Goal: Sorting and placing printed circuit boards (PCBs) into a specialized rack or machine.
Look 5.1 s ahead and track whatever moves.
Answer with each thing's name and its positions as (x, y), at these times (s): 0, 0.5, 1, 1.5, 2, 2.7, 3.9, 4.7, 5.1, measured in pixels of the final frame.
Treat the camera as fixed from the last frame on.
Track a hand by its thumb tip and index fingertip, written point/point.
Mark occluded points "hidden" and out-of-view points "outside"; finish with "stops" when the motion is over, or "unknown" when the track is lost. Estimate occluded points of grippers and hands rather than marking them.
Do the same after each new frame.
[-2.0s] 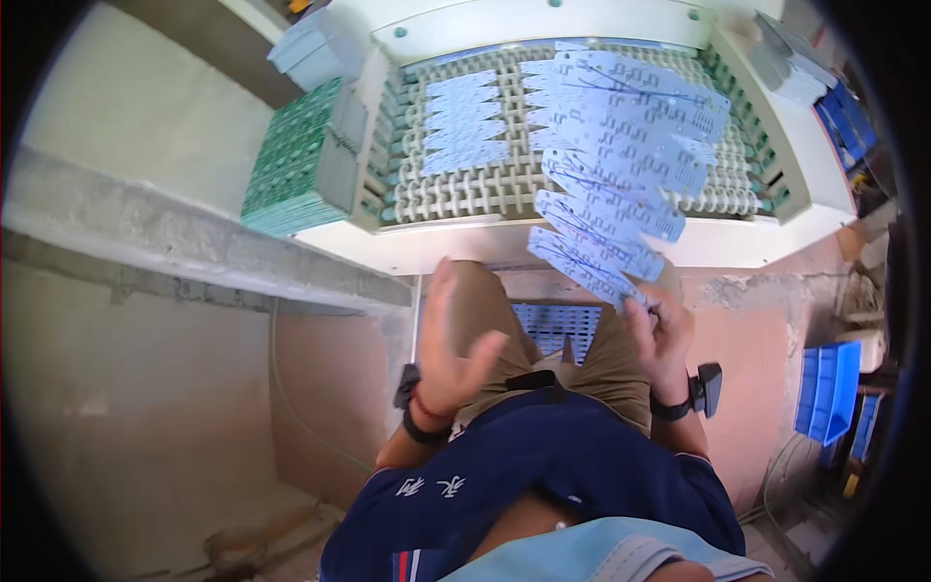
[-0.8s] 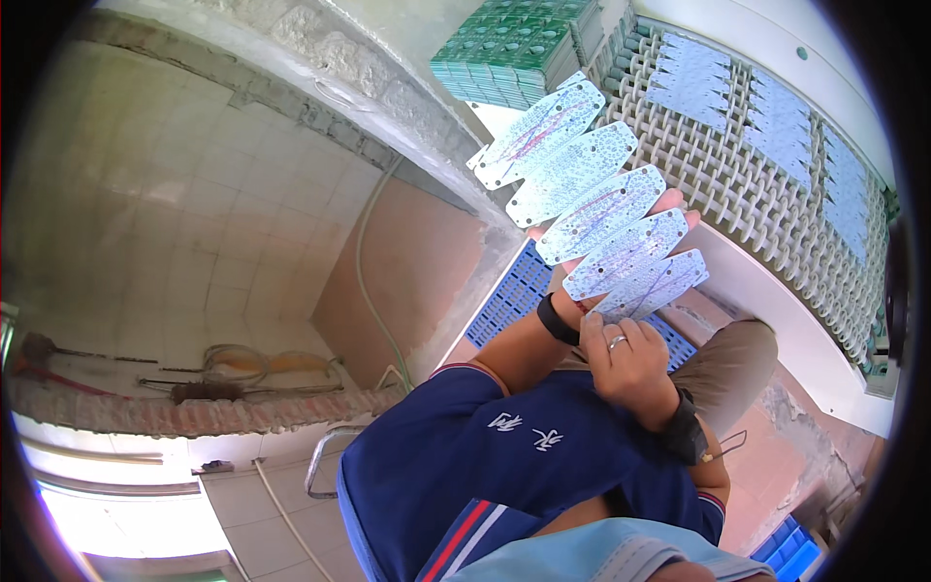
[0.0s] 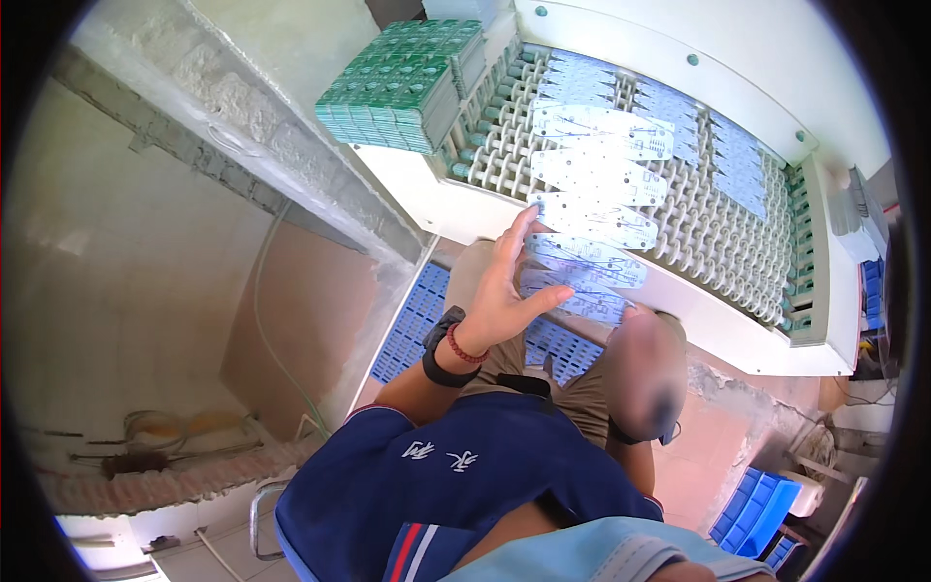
white circuit board panel: (594, 218) (569, 211) (563, 178) (553, 166) (586, 83) stops
green circuit board panel: hidden hidden hidden (401, 58) (410, 61) (682, 173) (677, 122) stops
green circuit board panel: hidden hidden hidden hidden hidden hidden (442, 76) (581, 248) (576, 230)
left hand: (564, 293)/(533, 210) (524, 260)/(505, 209) (374, 173)/(338, 151) (348, 97)/(323, 103) (352, 87)/(332, 84) (342, 90)/(341, 81) (389, 141)/(363, 123) (506, 293)/(528, 291) (509, 281)/(521, 276)
right hand: (629, 312)/(626, 304) (617, 291)/(606, 287) (604, 246)/(601, 245) (597, 181)/(598, 194) (462, 77)/(465, 89) (726, 224)/(716, 226) (522, 95)/(521, 110) (618, 329)/(611, 326) (630, 317)/(619, 319)

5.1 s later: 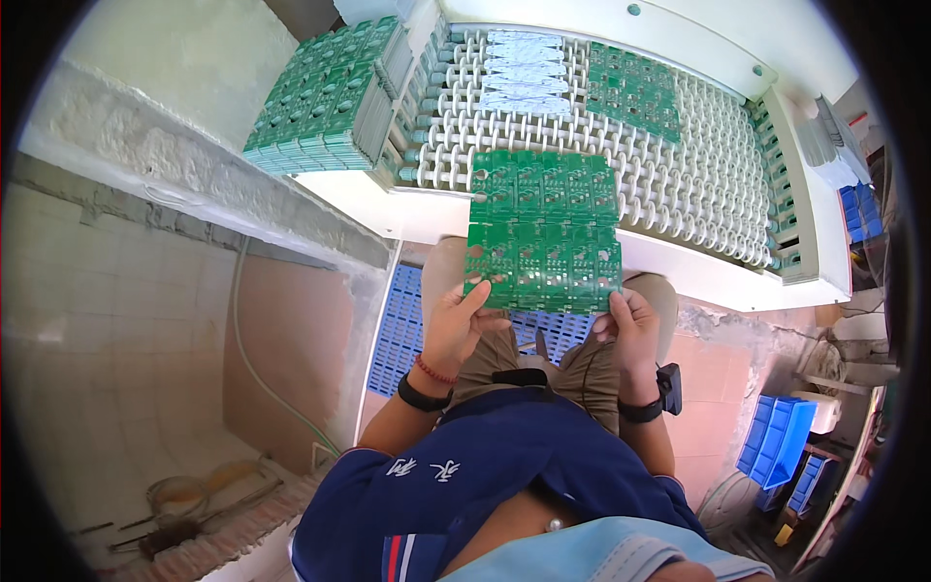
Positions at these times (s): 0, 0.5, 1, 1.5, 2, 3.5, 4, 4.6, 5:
green circuit board panel: hidden (511, 196) (524, 171) (529, 80) stops
green circuit board panel: hidden hidden (660, 190) (649, 114) stops
green circuit board panel: (544, 230) (642, 216) (710, 233) (717, 111) stops
green circuit board panel: hidden hidden hidden hidden hidden (327, 84) (326, 93) (553, 235) (543, 252)
left hand: (482, 286)/(494, 277) (442, 238)/(454, 232) (442, 214)/(454, 212) (372, 230)/(388, 226) (261, 139)/(241, 144) (289, 162)/(252, 155) (295, 175)/(266, 165) (459, 289)/(490, 279) (466, 292)/(487, 287)
right hand: (615, 295)/(604, 298) (690, 289)/(680, 291) (741, 301)/(732, 296) (758, 299)/(755, 291) (760, 298)/(752, 291) (525, 137)/(520, 149) (393, 91)/(400, 107) (617, 294)/(604, 295) (604, 299)/(593, 298)

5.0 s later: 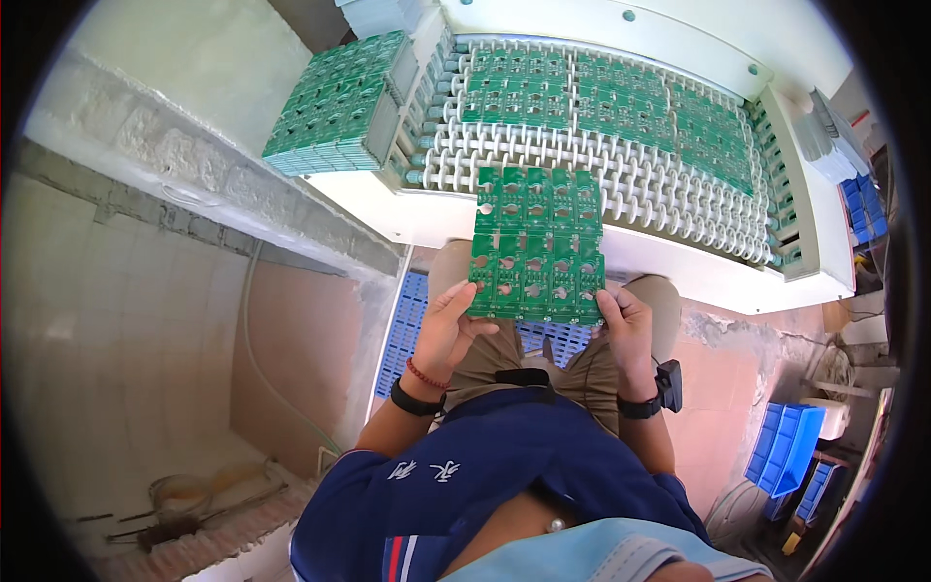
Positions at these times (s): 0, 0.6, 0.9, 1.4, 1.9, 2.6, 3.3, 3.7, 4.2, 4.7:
green circuit board panel: hidden hidden (501, 200) (512, 177) (499, 146) stops
green circuit board panel: hidden hidden hidden (628, 194) (626, 167) stops
green circuit board panel: (537, 243) (547, 230) (634, 206) (650, 203) (737, 227) (717, 221) stops
left hand: (466, 286)/(487, 281) (474, 272)/(485, 266) (444, 242)/(455, 234) (440, 216)/(454, 211) (421, 230)/(437, 226) (290, 187)/(276, 180) (279, 150)/(264, 152) (294, 157)/(273, 156) (309, 169)/(286, 166) unknown
right hand: (601, 293)/(592, 293) (638, 289)/(628, 291) (690, 277)/(678, 279) (697, 266)/(689, 267) (769, 291)/(760, 293) (708, 311)/(697, 321) (435, 136)/(446, 149) (389, 100)/(415, 114) (403, 107)/(433, 113) (395, 91)/(423, 98)

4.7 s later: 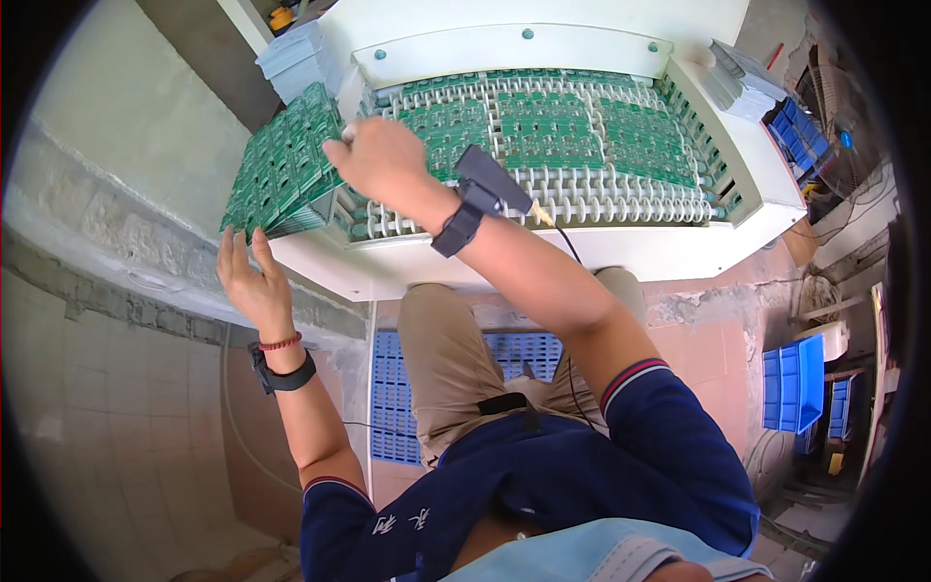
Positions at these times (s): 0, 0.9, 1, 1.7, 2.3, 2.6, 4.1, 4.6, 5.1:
green circuit board panel: hidden hidden hidden hidden (431, 225) (428, 218) (430, 135) stops
green circuit board panel: (287, 163) (494, 254) (494, 254) (485, 251) (554, 232) (547, 214) (602, 188) stops
green circuit board panel: hidden (292, 168) (292, 168) (292, 168) (292, 168) (292, 168) (292, 168) (286, 167) (356, 172)
right hand: (332, 148)/(358, 151) (578, 303)/(564, 304) (577, 303)/(563, 304) (572, 301)/(566, 301) (634, 284)/(624, 291) (629, 262)/(617, 266) (488, 176)/(481, 178) (330, 169)/(334, 173) (428, 195)/(424, 199)

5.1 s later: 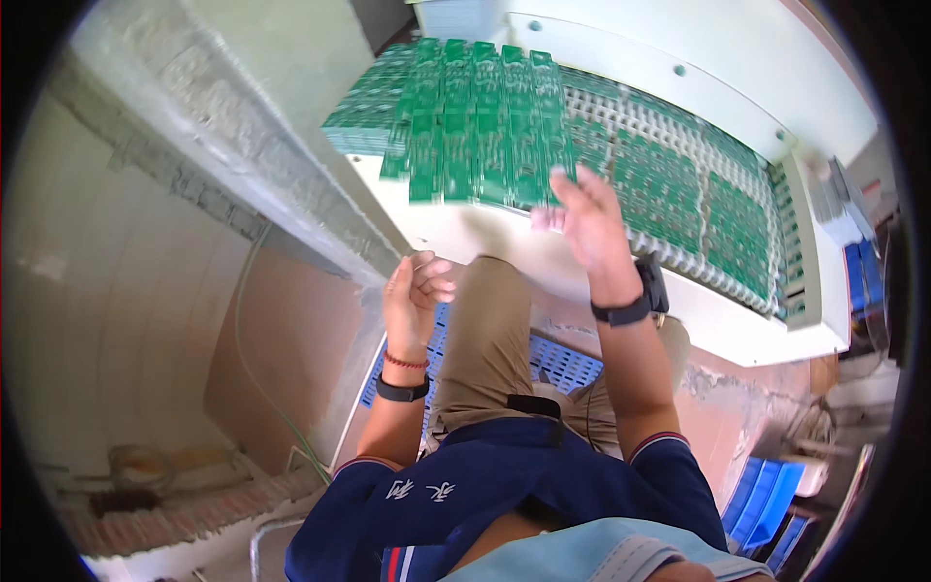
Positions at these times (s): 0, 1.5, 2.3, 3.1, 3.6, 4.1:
green circuit board panel: hidden hidden (566, 216) (563, 194) (559, 111) (559, 111)
green circuit board panel: (484, 124) (586, 270) (655, 254) (659, 232) (652, 146) (652, 146)
left hand: (404, 261)/(429, 256) (514, 311)/(527, 305) (478, 258)/(495, 257) (477, 229)/(496, 232) (431, 237)/(442, 237) (397, 151)/(389, 124)
right hand: (557, 177)/(549, 178) (631, 348)/(622, 345) (687, 336)/(677, 330) (700, 320)/(685, 312) (690, 327)/(677, 328) (674, 330)/(663, 331)

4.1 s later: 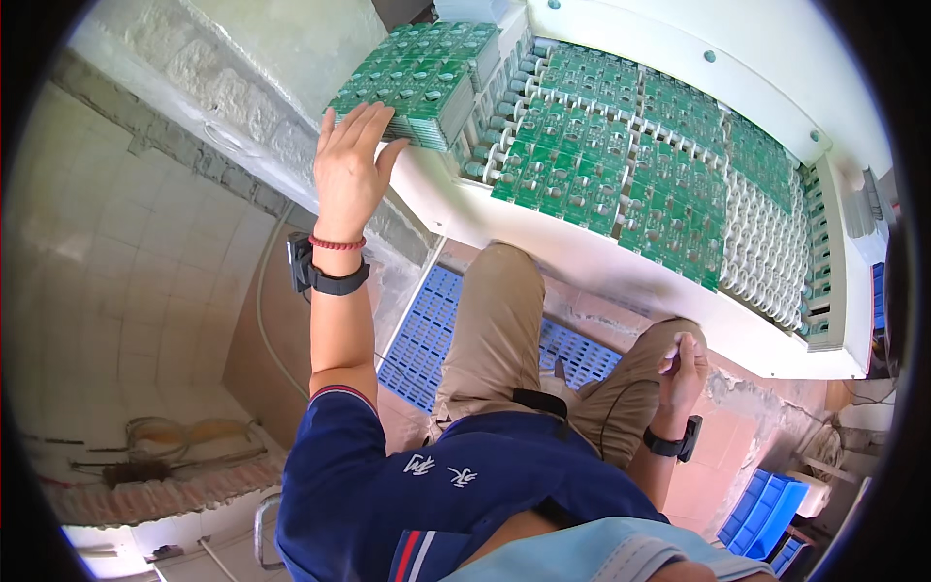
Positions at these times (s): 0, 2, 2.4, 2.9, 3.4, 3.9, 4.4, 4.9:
green circuit board panel: (415, 68) (771, 221) (761, 197) (758, 165) stops
green circuit board panel: hidden hidden hidden (414, 69) (417, 76) (424, 80) (527, 155) (660, 241)
left hand: (398, 138)/(388, 111) (408, 197)/(408, 173) (345, 151)/(323, 132) (357, 111)/(331, 107) (387, 129)/(356, 116) (390, 143)/(365, 127) (418, 194)/(442, 179) (495, 229)/(516, 225)
right hand: (690, 337)/(678, 337) (803, 269)/(793, 272) (790, 253)/(799, 256) (661, 225)/(664, 216) (499, 93)/(513, 109) (510, 92)/(510, 104) (624, 226)/(612, 214) (706, 321)/(697, 314)

